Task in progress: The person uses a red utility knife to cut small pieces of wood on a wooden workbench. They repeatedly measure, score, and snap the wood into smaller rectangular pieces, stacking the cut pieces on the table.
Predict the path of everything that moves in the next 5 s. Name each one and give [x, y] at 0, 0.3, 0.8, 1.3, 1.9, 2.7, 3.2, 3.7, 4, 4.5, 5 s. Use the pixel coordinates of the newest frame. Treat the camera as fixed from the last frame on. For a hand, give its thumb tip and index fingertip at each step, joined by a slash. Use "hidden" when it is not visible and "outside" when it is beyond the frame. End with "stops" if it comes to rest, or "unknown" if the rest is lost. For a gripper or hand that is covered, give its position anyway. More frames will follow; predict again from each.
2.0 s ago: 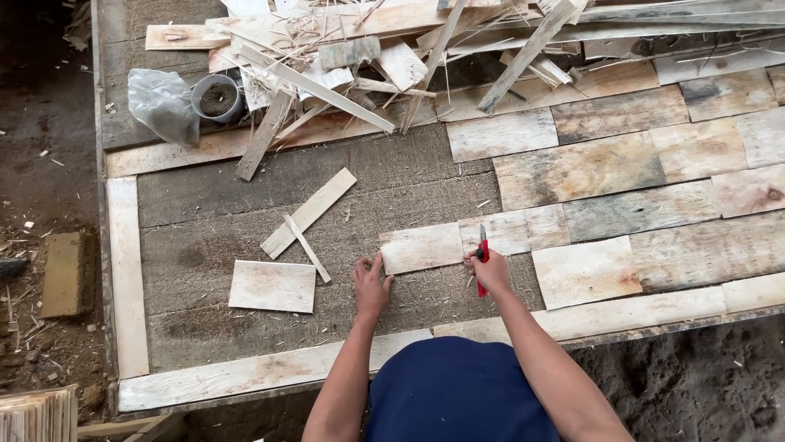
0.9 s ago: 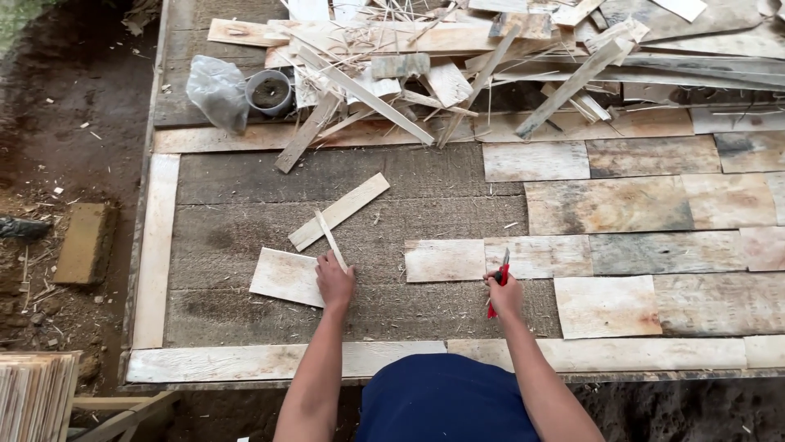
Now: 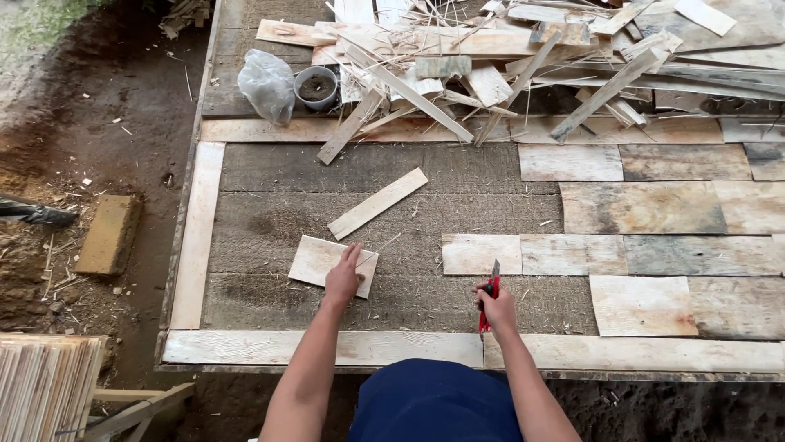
red utility knife: [492, 291] [503, 303] [469, 297] [459, 254] [437, 211] [416, 215] [365, 207] [327, 202] [399, 206] [351, 239] [302, 274]
pale rectangular veneer piece: [331, 265] [334, 266] [426, 277] [436, 254] [437, 220] [418, 224] [364, 211] [322, 212] [400, 208] [350, 240] [305, 276]
thin wooden stick: [378, 249] [390, 247] [387, 221] hidden hidden [249, 217] [247, 219] [238, 218] [246, 223] [241, 238] [221, 256]
flat cream veneer strip: [378, 204] [378, 204] [378, 204] [380, 207] [374, 212] [276, 178] [275, 181] [271, 181] [278, 185] [274, 196] [253, 209]
left hand: [362, 279]/[361, 246] [368, 264]/[367, 256] [407, 252]/[402, 253] [353, 243]/[343, 226] [339, 245]/[331, 229] [290, 238]/[281, 228] [284, 239]/[275, 229] [274, 236]/[270, 229] [281, 241]/[273, 232] [279, 256]/[271, 246] [263, 270]/[254, 261]
right hand: [477, 292]/[475, 288] [481, 298]/[481, 297] [440, 303]/[448, 298] [439, 257]/[446, 269] [428, 222]/[431, 224] [402, 223]/[411, 222] [349, 213]/[356, 211] [316, 211]/[315, 206] [389, 214]/[400, 205] [340, 247]/[347, 232] [288, 284]/[294, 269]

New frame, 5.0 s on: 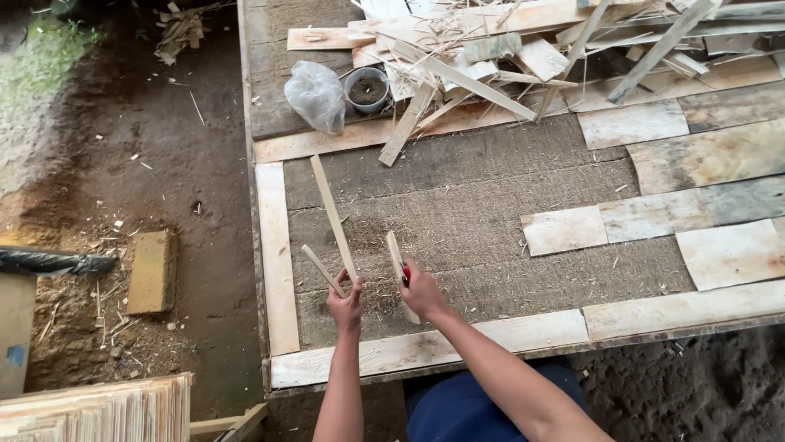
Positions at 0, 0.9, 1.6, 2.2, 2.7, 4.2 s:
red utility knife: [406, 275] [418, 241] [471, 269] [510, 272] [533, 272] [525, 257]
pale rectangular veneer piece: [401, 276] [414, 225] [438, 253] [473, 266] [487, 267] [475, 246]
thin wooden stick: [323, 270] [315, 275] [340, 257] [383, 255] [436, 260] [419, 246]
flat cream veneer strip: [334, 219] [324, 224] [356, 218] [399, 237] stops
left hand: [363, 278]/[347, 271] [353, 282]/[337, 275] [378, 277]/[357, 266] [409, 282]/[396, 278] [466, 290]/[456, 279] [446, 260]/[434, 245]
right hand: [396, 287]/[396, 271] [416, 243]/[417, 241] [446, 261]/[458, 264] [490, 261]/[495, 261] [509, 272]/[512, 268] [506, 252]/[507, 256]

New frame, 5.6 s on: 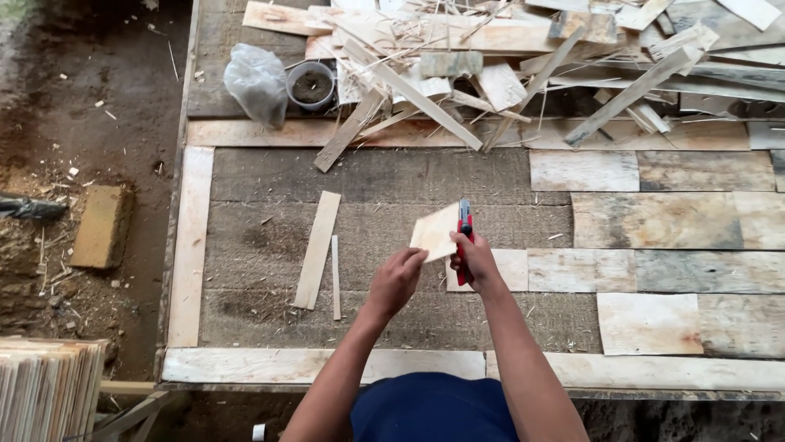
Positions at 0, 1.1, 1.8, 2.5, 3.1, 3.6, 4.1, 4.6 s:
red utility knife: [465, 236] [540, 220] [536, 222] [535, 223] [539, 220] [538, 197] [542, 196] [553, 184]
pale rectangular veneer piece: [437, 232] [497, 220] [493, 223] [489, 223] [494, 220] [492, 193] [484, 184] [492, 169]
narrow brownish wood slat: [536, 86] [536, 86] [538, 85] [568, 57] [564, 58] [589, 35] stops
left hand: [419, 265]/[428, 258] [490, 155]/[484, 139] [482, 155]/[485, 144] [492, 106]/[487, 93] [488, 126]/[489, 135] [488, 96]/[497, 73] [460, 203]/[442, 186] [470, 195]/[449, 170]
right hand: [448, 235]/[452, 239] [522, 217]/[526, 211] [523, 219]/[525, 215] [523, 221]/[526, 216] [520, 213]/[532, 212] [516, 192]/[528, 194] [520, 210]/[532, 203] [531, 194]/[541, 188]

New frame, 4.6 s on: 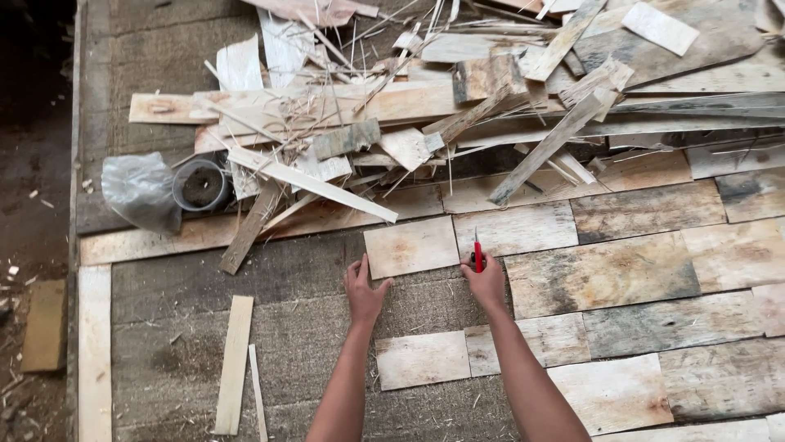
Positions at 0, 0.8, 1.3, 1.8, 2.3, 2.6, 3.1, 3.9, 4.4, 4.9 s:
left hand: [391, 280]/[365, 254] [384, 278]/[367, 252] [384, 280]/[367, 255] [383, 282]/[367, 260] [375, 236]/[372, 224] [381, 221]/[386, 204] [388, 233]/[386, 229] [370, 233]/[371, 215] [388, 249]/[393, 227] [397, 269]/[375, 248]

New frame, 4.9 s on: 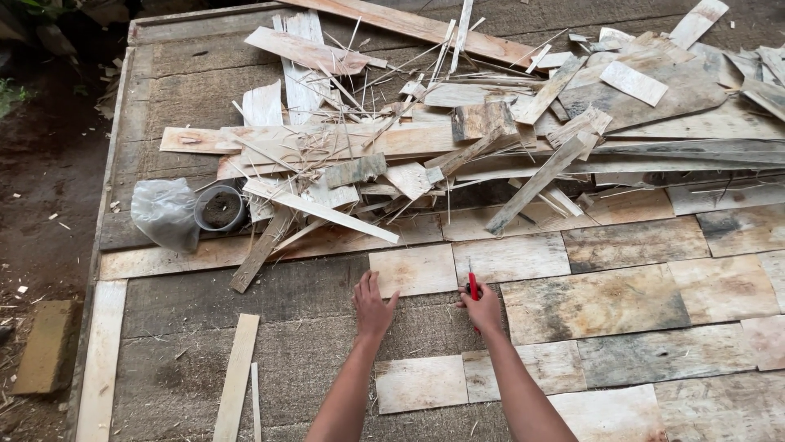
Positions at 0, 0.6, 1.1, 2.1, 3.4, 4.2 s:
red utility knife: [473, 286] [474, 287] [473, 287] [467, 341] outside outside
thin wooden stick: [255, 404] [255, 404] [255, 404] [255, 404] [273, 387] hidden
left hand: [399, 293]/[380, 273] [397, 297]/[379, 274] [395, 298]/[380, 276] [324, 378]/[323, 360] [278, 439]/[272, 429] [238, 436]/[218, 421]
right hand: [459, 297]/[463, 286] [462, 297]/[465, 285] [461, 298]/[465, 286] [456, 339]/[453, 334] outside outside

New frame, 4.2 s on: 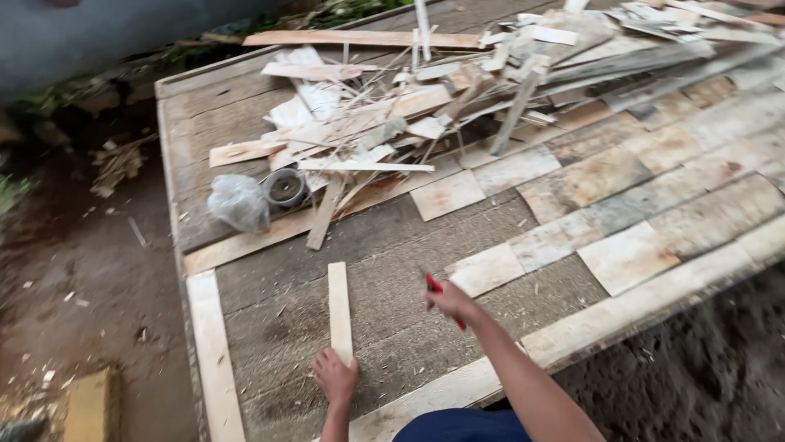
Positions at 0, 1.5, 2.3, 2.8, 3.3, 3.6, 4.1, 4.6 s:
red utility knife: [439, 293] [709, 329] [720, 203] [634, 68] [588, 41] [592, 23] [578, 2] [564, 35]
flat cream veneer strip: [340, 313] [575, 277] [599, 188] [604, 185] [591, 187] [584, 189] [579, 189] [584, 183]
large gray-stained veneer sheet: [558, 39] [558, 39] [558, 39] [558, 39] [560, 42] [561, 38] [554, 7] [538, 37]
left hand: [354, 359]/[332, 353] [574, 305]/[562, 300] [574, 200]/[581, 177] [583, 183]/[579, 172] [563, 212]/[556, 201] [572, 187]/[569, 182] [572, 186]/[568, 182] [575, 180]/[571, 178]
right hand: [420, 293]/[426, 303] [702, 328]/[688, 333] [707, 206]/[707, 210] [631, 68]/[631, 71] [586, 46]/[576, 43] [590, 22]/[584, 23] [579, 1]/outside [576, 40]/[555, 29]

